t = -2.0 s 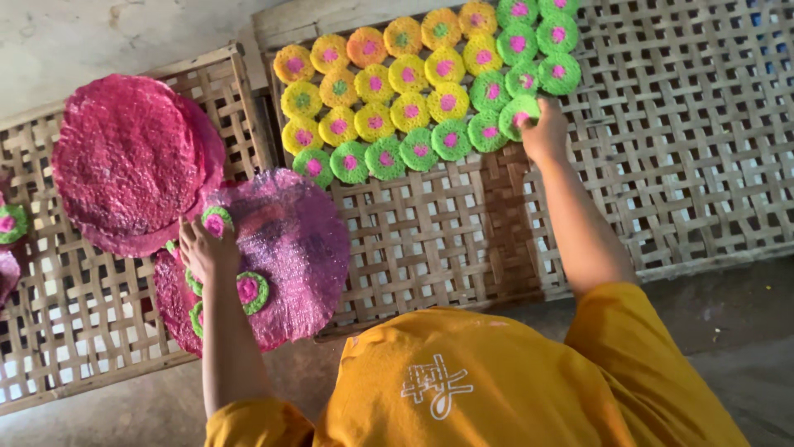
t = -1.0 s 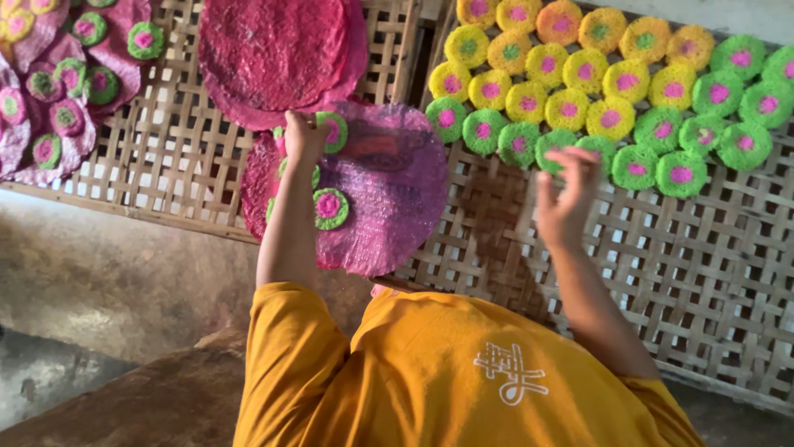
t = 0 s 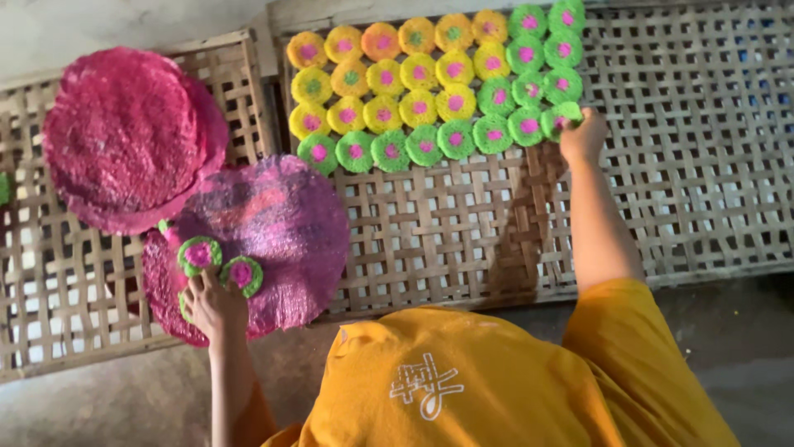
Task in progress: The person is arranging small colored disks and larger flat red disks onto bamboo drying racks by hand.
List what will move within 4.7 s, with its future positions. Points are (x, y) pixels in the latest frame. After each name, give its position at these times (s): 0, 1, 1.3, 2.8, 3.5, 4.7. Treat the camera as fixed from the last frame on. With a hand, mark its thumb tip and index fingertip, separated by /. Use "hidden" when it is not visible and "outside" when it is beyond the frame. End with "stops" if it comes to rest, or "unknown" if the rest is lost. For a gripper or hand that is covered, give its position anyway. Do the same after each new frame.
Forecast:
green disk with pink center: (200, 256) (198, 281) (205, 273) (362, 172) (338, 191) (338, 191)
green disk with pink center: (242, 276) (242, 276) (242, 276) (133, 298) hidden (317, 215)
green disk with pink center: (192, 304) (192, 304) (192, 304) (97, 369) (171, 304) hidden
round pink-purple printed sheet: (267, 246) (275, 258) (249, 254) (44, 287) (59, 295) (168, 231)
left hand: (231, 278)/(209, 267) (191, 285)/(188, 283) (174, 289)/(177, 290) outside/(5, 345) (82, 327)/(91, 323) (134, 279)/(157, 224)
right hand: (565, 118)/(575, 112) (224, 285)/(217, 268) (215, 259)/(214, 252) (356, 172)/(356, 154) (188, 323)/(180, 303) (267, 230)/(271, 219)

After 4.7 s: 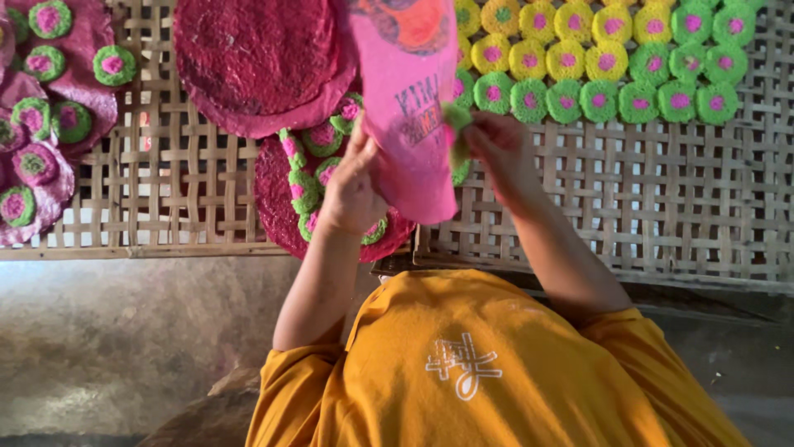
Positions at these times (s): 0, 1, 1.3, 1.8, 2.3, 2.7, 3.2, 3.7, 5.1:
green disk with pink center: (457, 143) (495, 133) (499, 141) stops
round pink-purple printed sheet: (407, 99) (250, 30) (231, 36) stops
torn green disk with pink center: (349, 112) (349, 112) (349, 112) (349, 112) (355, 117) (364, 120) (464, 180) (478, 181) (475, 180)
left hand: (371, 139)/(384, 93) (276, 89)/(263, 71) (321, 114)/(326, 75) (314, 120)/(318, 113) (333, 136)/(330, 123) (383, 160)/(394, 156) (456, 189)/(461, 174) (458, 184)/(463, 169) (458, 177)/(466, 171)
right hand: (461, 132)/(453, 126) (480, 124)/(483, 106) (471, 133)/(470, 119) (370, 122)/(365, 110) (364, 119)/(369, 106) (377, 123)/(378, 112) (486, 174)/(480, 168) (474, 154)/(478, 139) (494, 171)/(498, 160)

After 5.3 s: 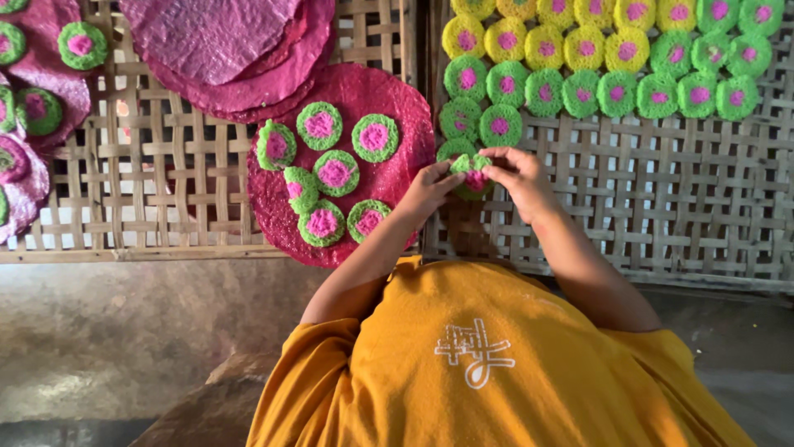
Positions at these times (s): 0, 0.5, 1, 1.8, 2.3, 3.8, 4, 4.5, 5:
torn green disk with pink center: (471, 175) (470, 181) (462, 171) (478, 178) (492, 187) (465, 200) stops
green disk with pink center: (375, 138) (375, 138) (375, 138) (375, 138) (375, 138) (375, 138) (375, 138) (381, 137) (418, 80)
woven bamboo rack: (130, 118) (130, 118) (130, 118) (130, 118) (130, 118) (130, 118) (130, 118) (130, 118) (111, 119)
left hand: (460, 175)/(463, 166) (468, 178)/(471, 174) (449, 164)/(452, 161) (465, 172)/(475, 167) (487, 218)/(479, 150) (402, 155)/(402, 155) (401, 159)/(399, 158) (289, 229)/(281, 216) (204, 248)/(188, 242)
right hand: (485, 170)/(481, 155) (479, 171)/(474, 162) (480, 184)/(485, 160) (516, 190)/(510, 170) (508, 191)/(498, 183) (476, 186)/(468, 157) (428, 132)/(414, 112) (373, 166)/(372, 148) (426, 70)/(420, 71)

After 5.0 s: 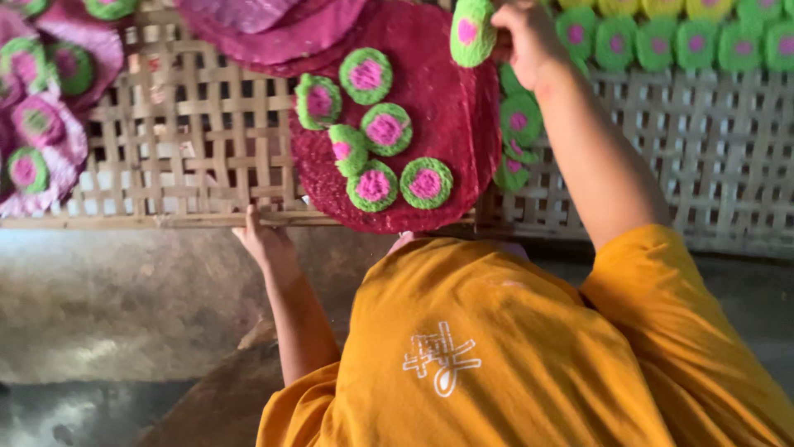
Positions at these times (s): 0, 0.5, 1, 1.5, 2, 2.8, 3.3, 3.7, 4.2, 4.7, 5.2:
green disk with pink center: (471, 31) (500, 201) (525, 174) stops
woven bamboo rack: (161, 68) (162, 65) (174, 57) (188, 65) (217, 72) (208, 69) (221, 40) (148, 25) (179, 9) (187, 23) (188, 38)
left hand: (250, 206)/(233, 200) (239, 190)/(229, 175) (246, 196)/(229, 189) (261, 204)/(249, 196) (266, 192)/(255, 185) (264, 197)/(254, 190) (274, 182)/(256, 177) (245, 171)/(234, 163) (257, 162)/(256, 142) (251, 158)/(259, 152) (150, 198)/(156, 177)
right hand: (494, 15)/(487, 17) (501, 201)/(510, 184) (580, 239)/(586, 231) (561, 253)/(569, 232) (561, 308)/(539, 287) (583, 213)/(569, 196) (539, 250)/(530, 247) (525, 85)/(527, 73) (486, 4)/outside outside outside

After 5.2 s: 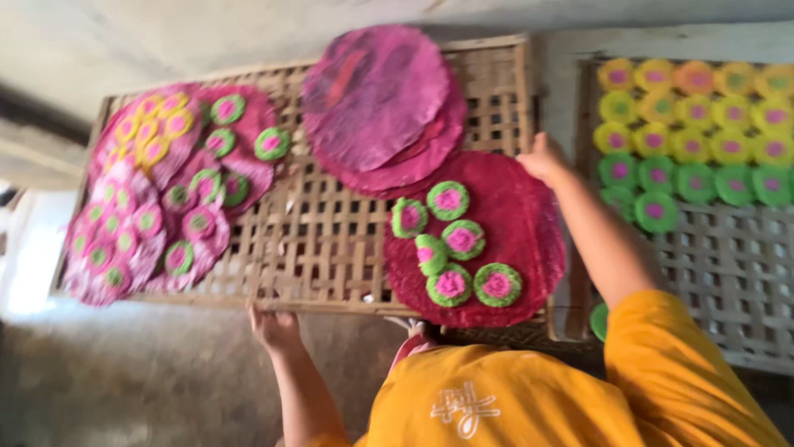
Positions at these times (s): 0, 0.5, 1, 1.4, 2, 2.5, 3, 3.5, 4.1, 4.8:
woven bamboo rack: (304, 180) (299, 189) (324, 192) (324, 191) (318, 206) (339, 201) (313, 211) stops
pink sheet with yellow disks: (151, 128) (151, 128) (151, 128) (151, 128) (151, 128) (151, 128) (151, 128) (158, 175) (137, 170) (330, 194)
pink sheet with pink disks: (112, 236) (112, 236) (112, 236) (112, 236) (112, 236) (112, 236) (112, 236) (112, 236) (149, 268) (53, 252)
left hand: (246, 303)/(254, 285) (255, 301)/(238, 291) (261, 308)/(243, 298) (237, 307)/(244, 302) (261, 308)/(241, 313) (308, 332)/(294, 319) (104, 242)/(106, 236) (124, 207)/(112, 216) (108, 190)/(96, 187) (114, 218)/(111, 212)
right hand: (518, 158)/(532, 143) (527, 161)/(538, 147) (551, 150)/(565, 127) (558, 173)/(577, 154) (550, 171)/(573, 157) (331, 251)/(324, 242) (309, 260)/(297, 249) (211, 131)/(209, 117) (192, 122)/(191, 119) (415, 190)/(419, 191)

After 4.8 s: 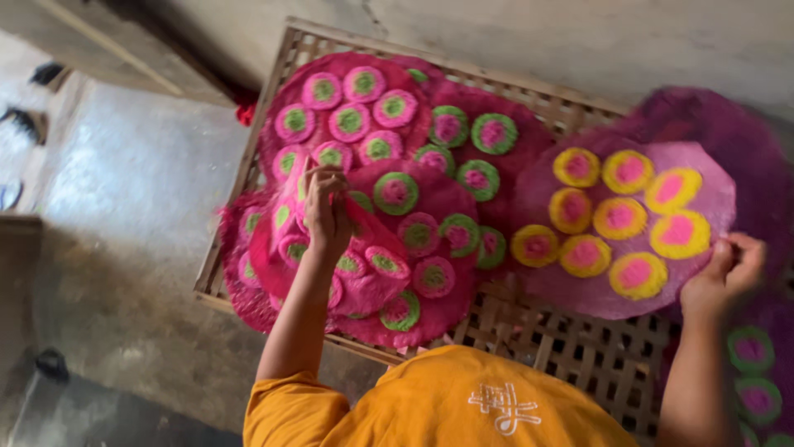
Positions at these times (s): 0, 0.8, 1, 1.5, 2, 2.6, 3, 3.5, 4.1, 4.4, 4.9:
pink sheet with yellow disks: (620, 223) (719, 314) stops
pink sheet with pink disks: (329, 242) (707, 261) (656, 261) stops
pink sheet with green and pink disks: (409, 248) (409, 248) (409, 248) (380, 224) (600, 234) (596, 181) stops
red sheet with pink disks: (252, 255) (252, 255) (252, 255) (252, 255) (252, 255) (313, 241) (297, 237) (625, 213) (681, 232) stops
folded green disk with pink center: (489, 246) (489, 246) (489, 246) (489, 246) (489, 246) (489, 246) (489, 246) (489, 246) (489, 246) (501, 188) (497, 197)
left hand: (342, 187)/(348, 181) (461, 200)/(480, 174) (311, 199)/(287, 185) (303, 225)/(294, 214) (324, 232)/(316, 220) (261, 278)/(243, 269) (227, 270)/(217, 254) (517, 186)/(521, 150) (486, 199)/(480, 183) (498, 191)/(478, 174) (494, 194)/(492, 181)
right hand: (712, 240)/(711, 240) (692, 258)/(699, 255) (504, 192)/(498, 182) (444, 156)/(446, 158) (726, 254)/(738, 247) (363, 163)/(362, 158) (330, 173)/(332, 172) (754, 227)/(753, 222) (539, 191)/(537, 187) (510, 176)/(506, 167) (508, 195)/(501, 182)

